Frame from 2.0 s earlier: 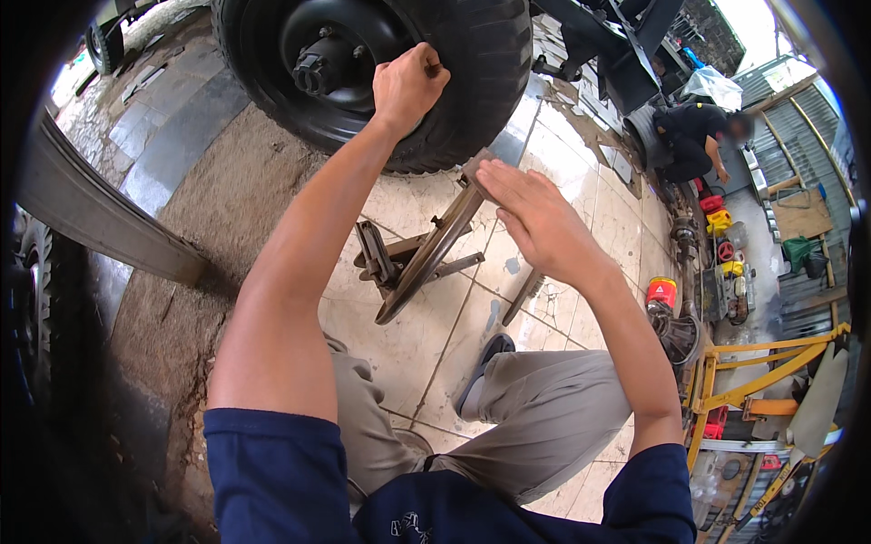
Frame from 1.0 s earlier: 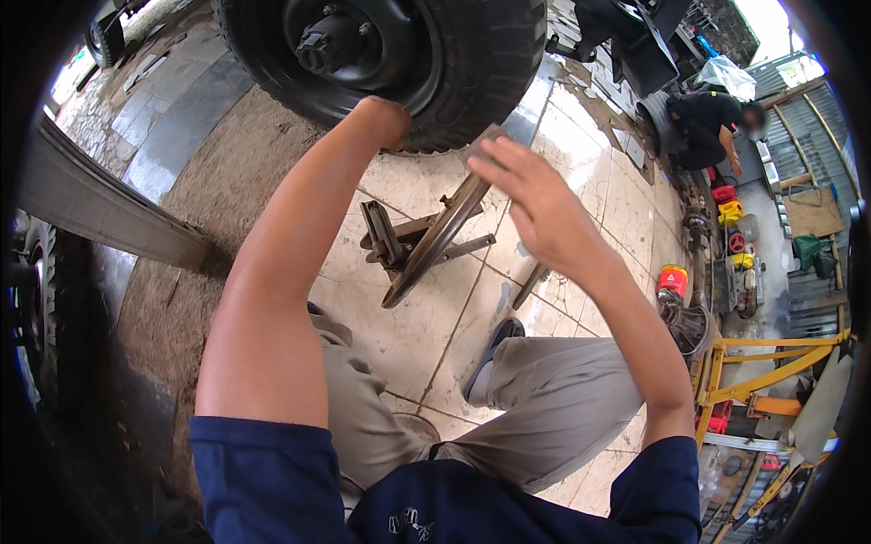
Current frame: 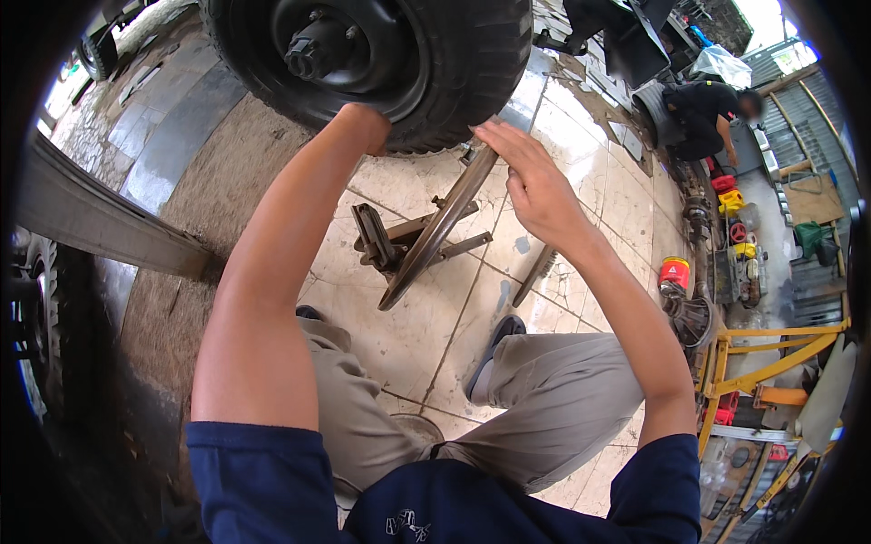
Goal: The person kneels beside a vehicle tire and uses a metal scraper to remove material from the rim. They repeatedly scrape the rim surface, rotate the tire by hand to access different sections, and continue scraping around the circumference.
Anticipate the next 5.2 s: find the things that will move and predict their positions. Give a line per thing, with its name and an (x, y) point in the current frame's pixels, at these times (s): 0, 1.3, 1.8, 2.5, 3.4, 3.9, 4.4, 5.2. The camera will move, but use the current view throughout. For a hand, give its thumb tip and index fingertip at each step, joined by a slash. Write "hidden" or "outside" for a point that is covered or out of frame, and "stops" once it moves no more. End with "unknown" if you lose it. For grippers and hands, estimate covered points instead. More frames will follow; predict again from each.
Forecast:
brown sandpaper piece: (485, 132) (473, 164) (459, 165) (488, 132) (481, 134) (438, 184) (459, 148) (473, 144)
left hand: (376, 152)/(360, 145) (373, 164)/(373, 157) (362, 155)/(362, 148) (367, 154)/(357, 147) (370, 153)/(356, 147) (365, 151)/(352, 148) (366, 152)/(352, 148) (374, 152)/(359, 148)
right hand: (517, 173)/(482, 130) (508, 215)/(461, 182) (506, 211)/(452, 183) (521, 180)/(480, 138) (515, 179)/(473, 139) (503, 207)/(440, 178) (505, 193)/(450, 154) (505, 179)/(459, 144)

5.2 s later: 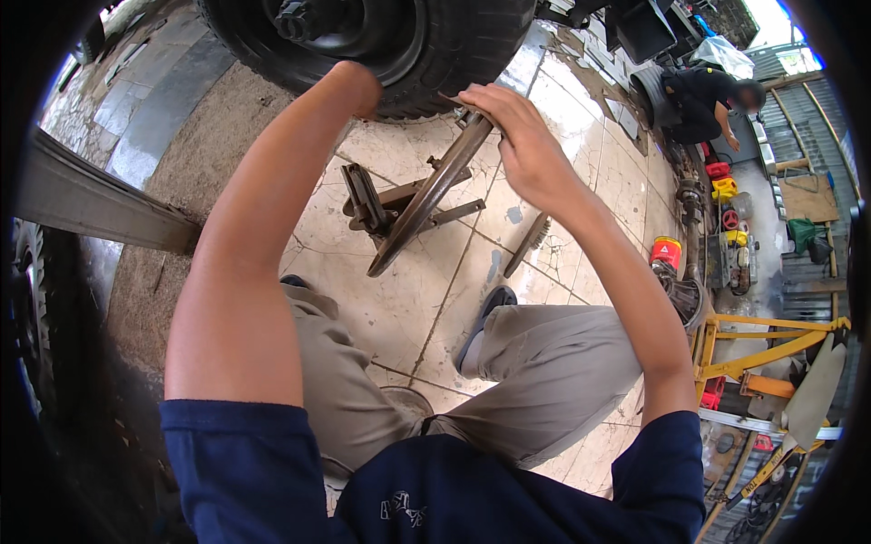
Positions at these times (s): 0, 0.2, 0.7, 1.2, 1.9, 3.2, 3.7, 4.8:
brown sandpaper piece: (470, 105) (436, 129) (476, 96) (464, 136) (466, 124) (476, 131) (453, 112) (436, 119)
left hand: (363, 117)/(347, 113) (357, 118)/(342, 114) (367, 115)/(348, 109) (354, 114)/(345, 112) (346, 119)/(334, 113) (368, 135)/(358, 121) (361, 123)/(353, 116) (353, 123)/(339, 117)
right hand: (502, 143)/(456, 104) (494, 156)/(437, 123) (512, 140)/(474, 96) (510, 145)/(458, 113) (527, 156)/(463, 120) (523, 147)/(485, 124) (513, 125)/(472, 101) (486, 151)/(434, 119)

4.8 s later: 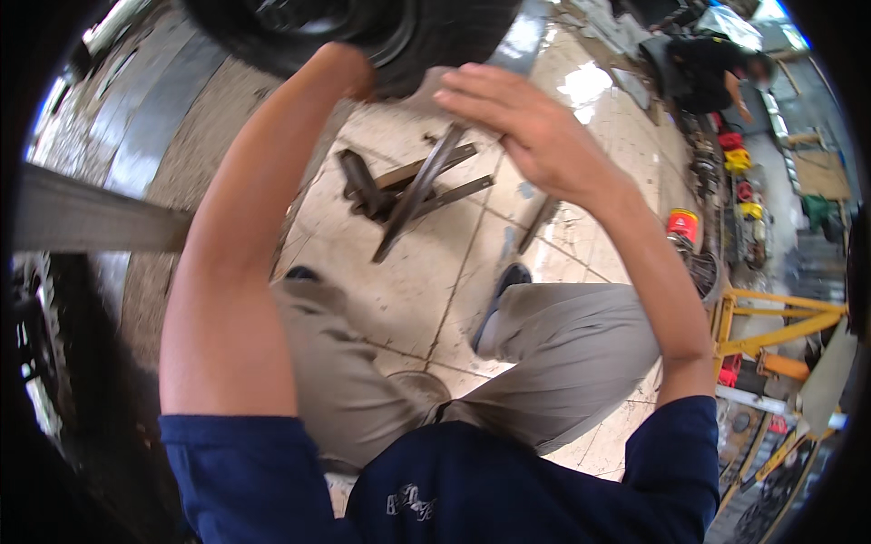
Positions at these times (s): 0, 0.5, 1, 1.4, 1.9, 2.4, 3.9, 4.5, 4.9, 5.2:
brown sandpaper piece: (445, 94) (494, 60) (479, 88) (492, 53) (502, 53) (491, 55) (469, 86) (425, 147) (493, 101) (485, 106)
left hand: (362, 102)/(347, 97) (380, 103)/(364, 94) (381, 104)/(361, 94) (383, 105)/(358, 92) (384, 108)/(365, 95) stops
right hand: (501, 127)/(442, 94) (535, 120)/(496, 68) (526, 112)/(485, 69) (538, 104)/(511, 61) (534, 90)/(513, 59) (532, 97)/(498, 56) (520, 124)/(461, 86) (507, 167)/(425, 150) (522, 190)/(478, 115) (520, 188)/(480, 114)

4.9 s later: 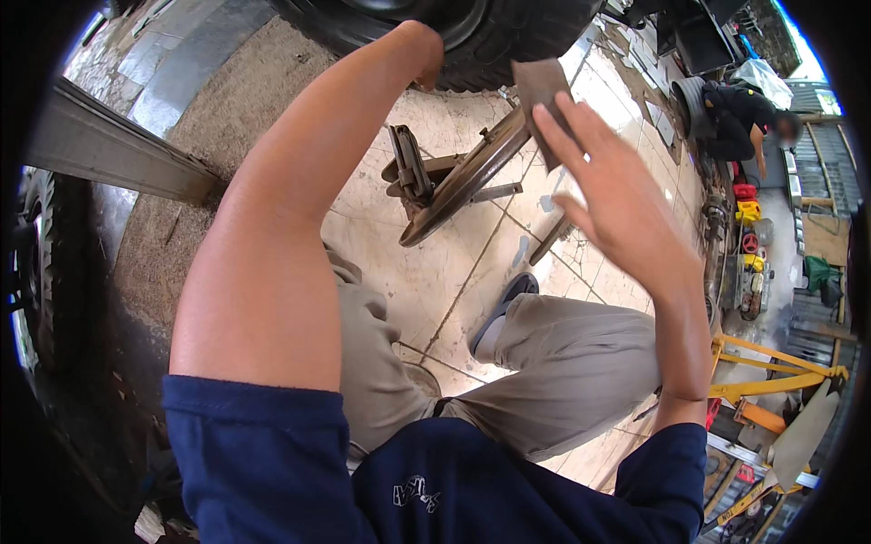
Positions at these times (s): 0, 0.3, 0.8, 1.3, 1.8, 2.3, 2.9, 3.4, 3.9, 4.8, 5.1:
brown sandpaper piece: (546, 106) (537, 109) (488, 133) (500, 123) (507, 122) (477, 157) (519, 130) (496, 141) (506, 131) (482, 142) (520, 83)
left hand: (427, 93)/(408, 76) (420, 93)/(402, 78) (415, 91)/(403, 79) (415, 91)/(406, 82) (421, 92)/(411, 80) (414, 93)/(392, 82) (414, 94)/(391, 83) (398, 99)/(377, 88) (419, 97)/(397, 83) stops
right hand: (557, 197)/(531, 117) (555, 194)/(534, 117) (522, 219)/(502, 161) (533, 192)/(509, 155) (529, 174)/(511, 132) (499, 178)/(460, 142) (518, 159)/(499, 116) (467, 200)/(465, 122) (473, 198)/(481, 104) (456, 222)/(462, 141) (490, 150)/(506, 81)

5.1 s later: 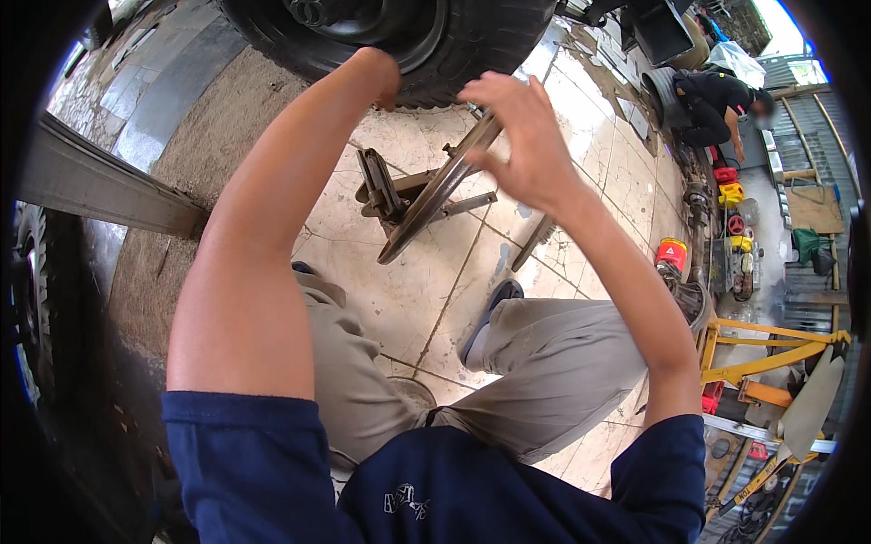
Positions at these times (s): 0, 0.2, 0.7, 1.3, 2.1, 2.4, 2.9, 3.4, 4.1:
brown sandpaper piece: (479, 98) (443, 153) (472, 96) (470, 96) (476, 95) (463, 111) (488, 89) (493, 84) (482, 77)
left hand: (387, 113)/(368, 101) (395, 114)/(373, 104) (382, 115)/(365, 105) (367, 120)/(355, 109) (380, 119)/(360, 112) (380, 117)/(360, 110) (380, 115)/(366, 106) (381, 116)/(364, 105) (358, 121)/(343, 113)
right hand: (454, 165)/(467, 96) (424, 276)/(407, 193) (459, 180)/(450, 103) (458, 210)/(434, 108) (457, 177)/(449, 114) (438, 218)/(424, 129) (466, 141)/(467, 89) (500, 105)/(480, 77) (487, 96)/(473, 75)

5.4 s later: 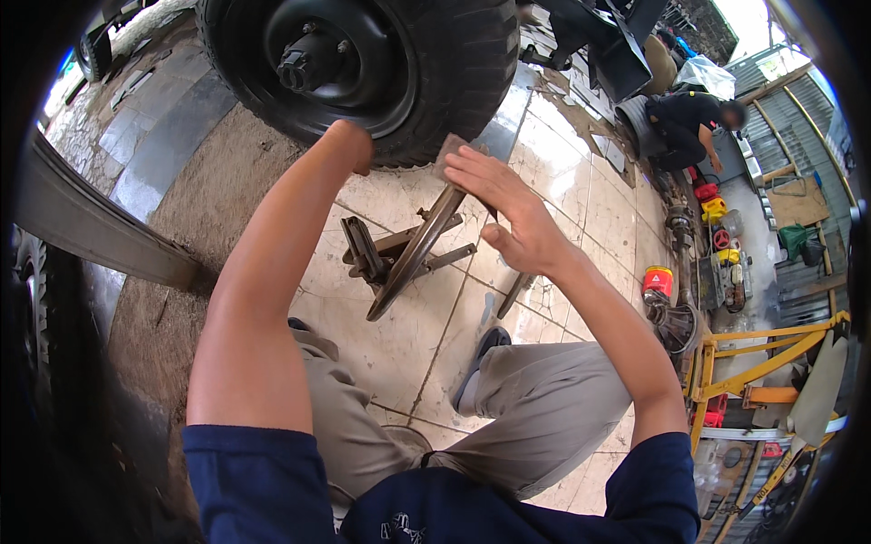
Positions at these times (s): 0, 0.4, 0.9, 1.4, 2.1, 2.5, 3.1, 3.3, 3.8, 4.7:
brown sandpaper piece: (460, 163) (477, 138) (486, 150) (471, 142) (463, 148) (442, 159) (472, 136) (471, 154) (462, 148) (460, 144)
right hand: (471, 236)/(451, 169) (482, 164)/(478, 135) (478, 175)/(487, 144) (473, 220)/(477, 152) (469, 216)/(458, 152) (454, 247)/(437, 170) (469, 196)/(471, 143) (469, 224)/(460, 159) (460, 212)/(447, 153) (467, 176)/(460, 145)

